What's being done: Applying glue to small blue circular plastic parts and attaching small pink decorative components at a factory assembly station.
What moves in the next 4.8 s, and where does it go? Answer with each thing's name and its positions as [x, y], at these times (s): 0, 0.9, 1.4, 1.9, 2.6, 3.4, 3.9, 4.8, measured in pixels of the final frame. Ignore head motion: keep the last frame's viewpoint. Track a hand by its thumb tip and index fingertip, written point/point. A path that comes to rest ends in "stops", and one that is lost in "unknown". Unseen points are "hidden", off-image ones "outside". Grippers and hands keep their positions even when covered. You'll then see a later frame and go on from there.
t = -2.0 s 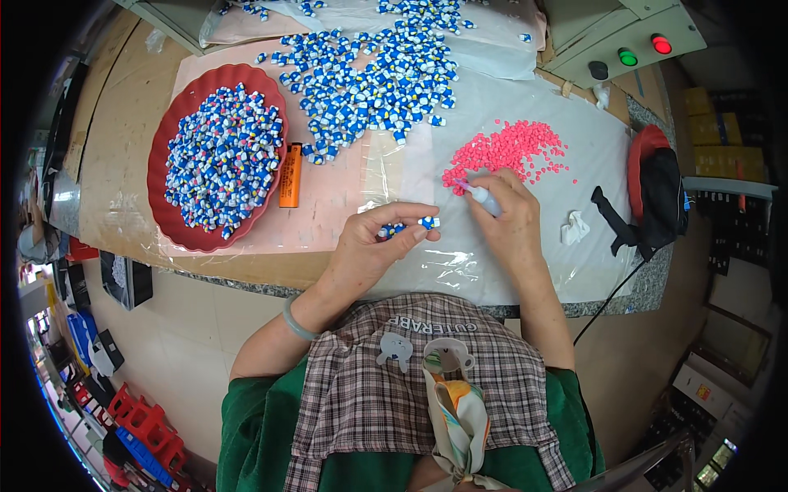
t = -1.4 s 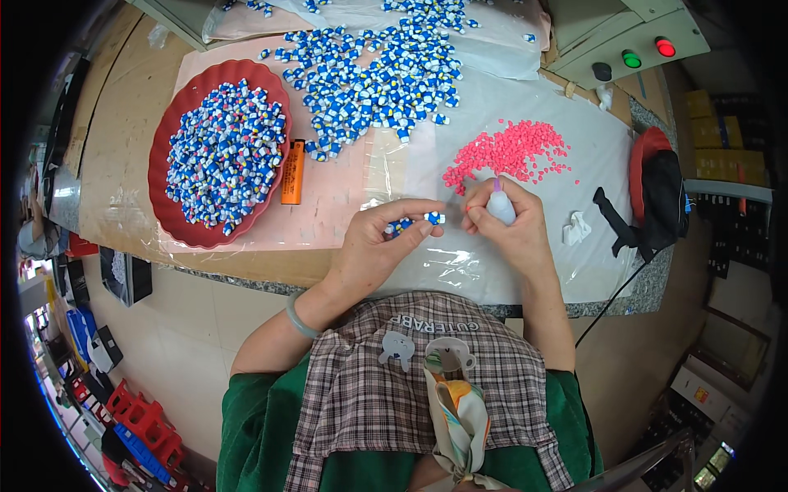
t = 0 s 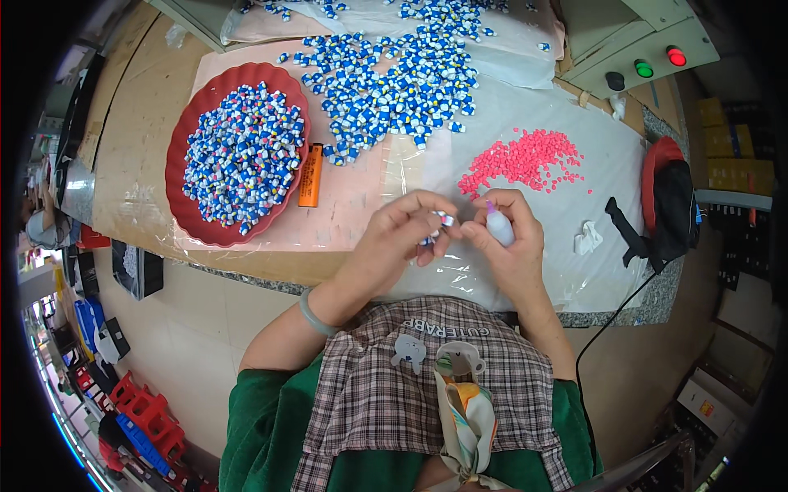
small glue bottle with purple nozzle: [499, 225] [514, 227] [540, 217] [535, 239] [531, 240] [540, 239] [536, 216] [508, 215]
handful of blue and white plastic parts: [435, 230] [414, 162] [424, 213] [431, 227] [433, 229] [428, 225] [404, 215] [404, 222]
left hand: [441, 219]/[451, 219] [426, 161]/[431, 158] [446, 217]/[453, 203] [450, 237]/[457, 218] [449, 238]/[459, 219] [446, 235]/[456, 216] [423, 220]/[428, 203] [423, 226]/[428, 207]
right hand: [464, 227]/[481, 206] [493, 227]/[500, 209] [535, 217]/[543, 193] [539, 241]/[554, 200] [527, 243]/[545, 206] [531, 241]/[549, 204] [519, 221]/[533, 203] [481, 215]/[483, 211]

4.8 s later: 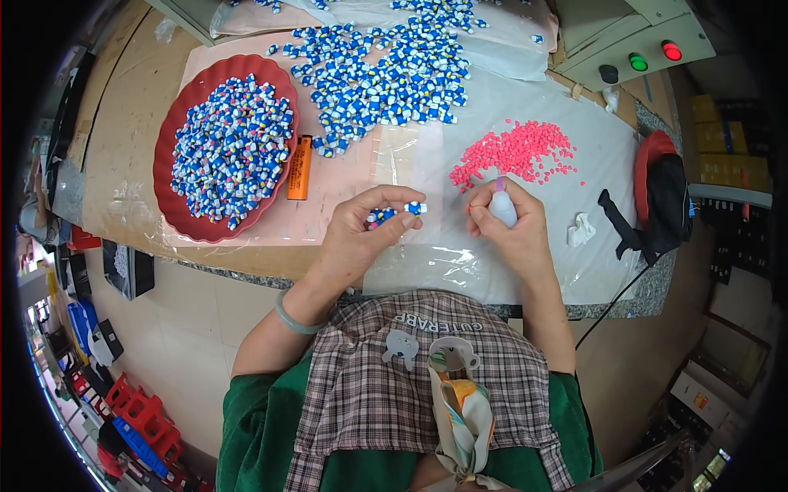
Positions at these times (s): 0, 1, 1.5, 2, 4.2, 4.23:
small glue bottle with purple nozzle: [501, 207] [478, 231] [512, 228] [585, 233] [484, 258] [484, 259]
crumpled white tissue: [581, 229] [581, 229] [581, 229] [581, 229] [454, 217] [454, 217]
handful of blue and white plastic parts: [395, 214] [428, 237] [350, 203] hidden hidden hidden
left hand: [415, 218]/[420, 199] [437, 239]/[448, 221] [360, 206]/[370, 190] [200, 134]/[200, 109] [436, 225]/[437, 218] [439, 228]/[439, 221]
right hand: [474, 207]/[476, 203] [449, 234]/[461, 210] [481, 228]/[496, 211] [576, 228]/[583, 224] [484, 255]/[459, 255] [483, 255]/[458, 255]

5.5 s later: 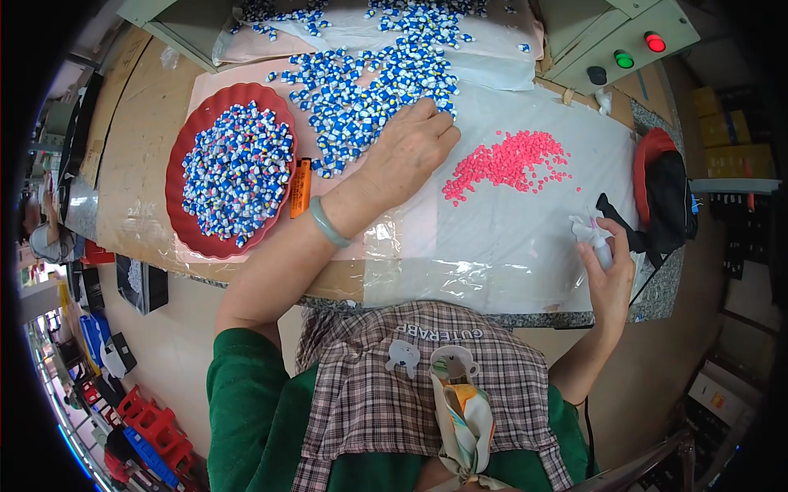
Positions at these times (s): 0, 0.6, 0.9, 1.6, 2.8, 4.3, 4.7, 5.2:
small glue bottle with purple nozzle: [601, 250] [534, 225] [519, 226] [507, 247] [490, 215] [484, 230] [474, 236] [470, 238]
handful of blue and white plastic parts: hidden [428, 214] [428, 227] [436, 234] [402, 225] [424, 238] [430, 240] [433, 237]
left hand: [435, 146]/[450, 135] [424, 221]/[433, 206] [422, 235]/[430, 217] [430, 246]/[434, 225] [397, 233]/[398, 217] [417, 245]/[427, 226] [425, 246]/[428, 231] [428, 243]/[433, 229]
right hand: [583, 243]/[600, 225] [523, 224]/[532, 203] [511, 225]/[524, 189] [490, 250]/[516, 208] [480, 212]/[483, 198] [454, 236]/[461, 230] [444, 243]/[456, 231] [442, 236]/[456, 224]

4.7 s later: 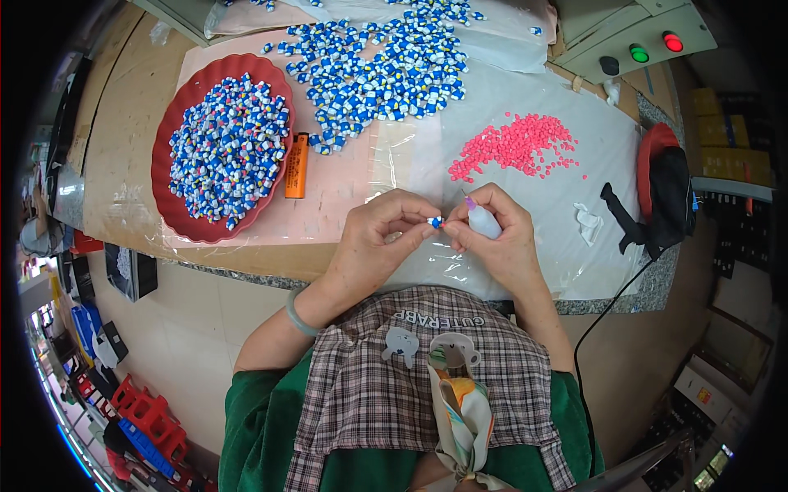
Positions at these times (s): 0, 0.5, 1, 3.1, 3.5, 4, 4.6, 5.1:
small glue bottle with purple nozzle: [481, 220] [477, 221] [492, 214] [539, 232] [528, 235] [524, 239] [538, 194] [496, 179]
left hand: [430, 229]/[433, 213] [433, 226]/[438, 211] [412, 120]/[421, 106] [443, 224]/[445, 210] [442, 225]/[444, 212] [443, 227]/[444, 212] [436, 219]/[445, 200] [427, 223]/[437, 205]
right hand: [449, 226]/[463, 214] [447, 219]/[463, 207] [462, 214]/[473, 202] [542, 234]/[557, 188] [527, 237]/[545, 192] [510, 243]/[539, 200] [524, 204]/[532, 181] [487, 175]/[495, 169]

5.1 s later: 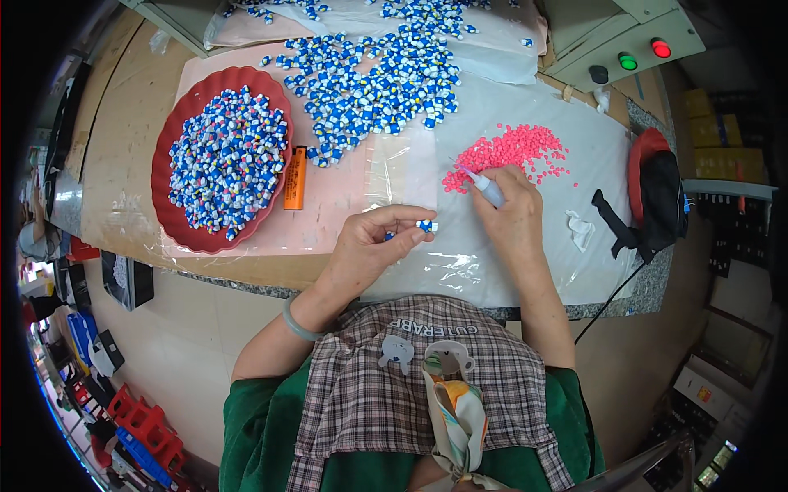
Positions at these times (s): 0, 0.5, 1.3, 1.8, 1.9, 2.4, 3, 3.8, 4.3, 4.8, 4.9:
small glue bottle with purple nozzle: [489, 189] [479, 217] [474, 216] [499, 206] [491, 206] [511, 204] [529, 175] [517, 217] [505, 228] stops
handful of blue and white plastic parts: [415, 229] [418, 226] [431, 224] [403, 155] hidden hidden hidden [401, 216] [409, 224] stops
left hand: [422, 234]/[431, 216] [430, 232]/[437, 211] [429, 229]/[437, 209] [424, 152]/[430, 141] [432, 138]/[431, 126] [435, 149]/[429, 145] [434, 189]/[447, 185] [415, 219]/[421, 202] [424, 230]/[428, 212] stops
right hand: [480, 185]/[487, 179] [451, 226]/[454, 223] [442, 222]/[446, 220] [467, 207]/[474, 203] [464, 209]/[470, 205] [492, 202]/[496, 187] [537, 173]/[529, 161] [523, 213]/[530, 175] [497, 232]/[518, 189] [484, 234]/[511, 191] [501, 225]/[517, 186]

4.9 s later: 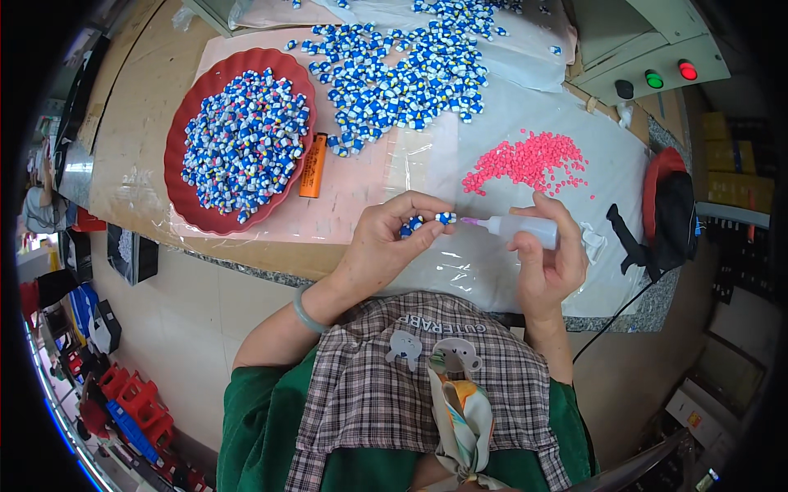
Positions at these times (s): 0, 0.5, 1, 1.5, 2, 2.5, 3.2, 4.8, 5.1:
small glue bottle with purple nozzle: [524, 230] [540, 207] [512, 202] [521, 193] [482, 217] [479, 218] [502, 211] [493, 222] [499, 226]
handful of blue and white plastic parts: [426, 223] [426, 217] [435, 217] [435, 211] [418, 224] [427, 227] [382, 162] [434, 212] [444, 219]
left hand: [437, 229]/[446, 211] [437, 221]/[444, 206] [445, 223]/[452, 208] [446, 218]/[452, 203] [432, 230]/[440, 209] [431, 231]/[441, 211] [407, 159]/[413, 157] [446, 209]/[460, 211] [459, 226]/[464, 221]
right hand: [520, 232]/[540, 194] [521, 212]/[536, 195] [501, 198]/[504, 186] [507, 191]/[510, 181] [453, 224]/[453, 215] [450, 223]/[451, 216] [474, 213]/[478, 205] [466, 219]/[467, 210] [474, 229]/[477, 223]

